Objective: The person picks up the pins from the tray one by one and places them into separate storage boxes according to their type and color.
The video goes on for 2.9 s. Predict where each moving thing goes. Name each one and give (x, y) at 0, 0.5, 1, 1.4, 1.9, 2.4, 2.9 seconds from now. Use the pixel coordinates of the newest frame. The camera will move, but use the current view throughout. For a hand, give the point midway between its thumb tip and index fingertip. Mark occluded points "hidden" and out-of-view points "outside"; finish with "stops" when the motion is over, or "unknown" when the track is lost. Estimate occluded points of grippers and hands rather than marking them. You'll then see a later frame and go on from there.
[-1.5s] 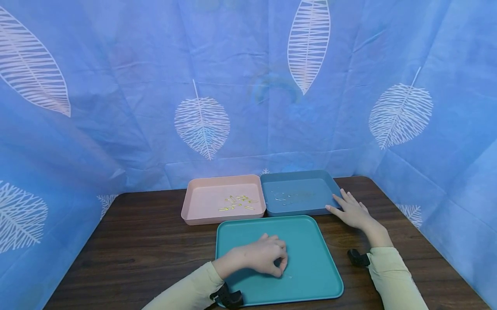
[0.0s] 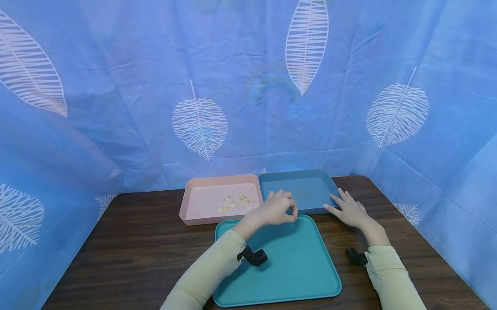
small silver safety pin: (300, 218) (300, 202) (297, 192) (296, 188) hidden hidden hidden
left hand: (300, 218) (302, 204) (299, 192) (297, 188) (296, 188) stops

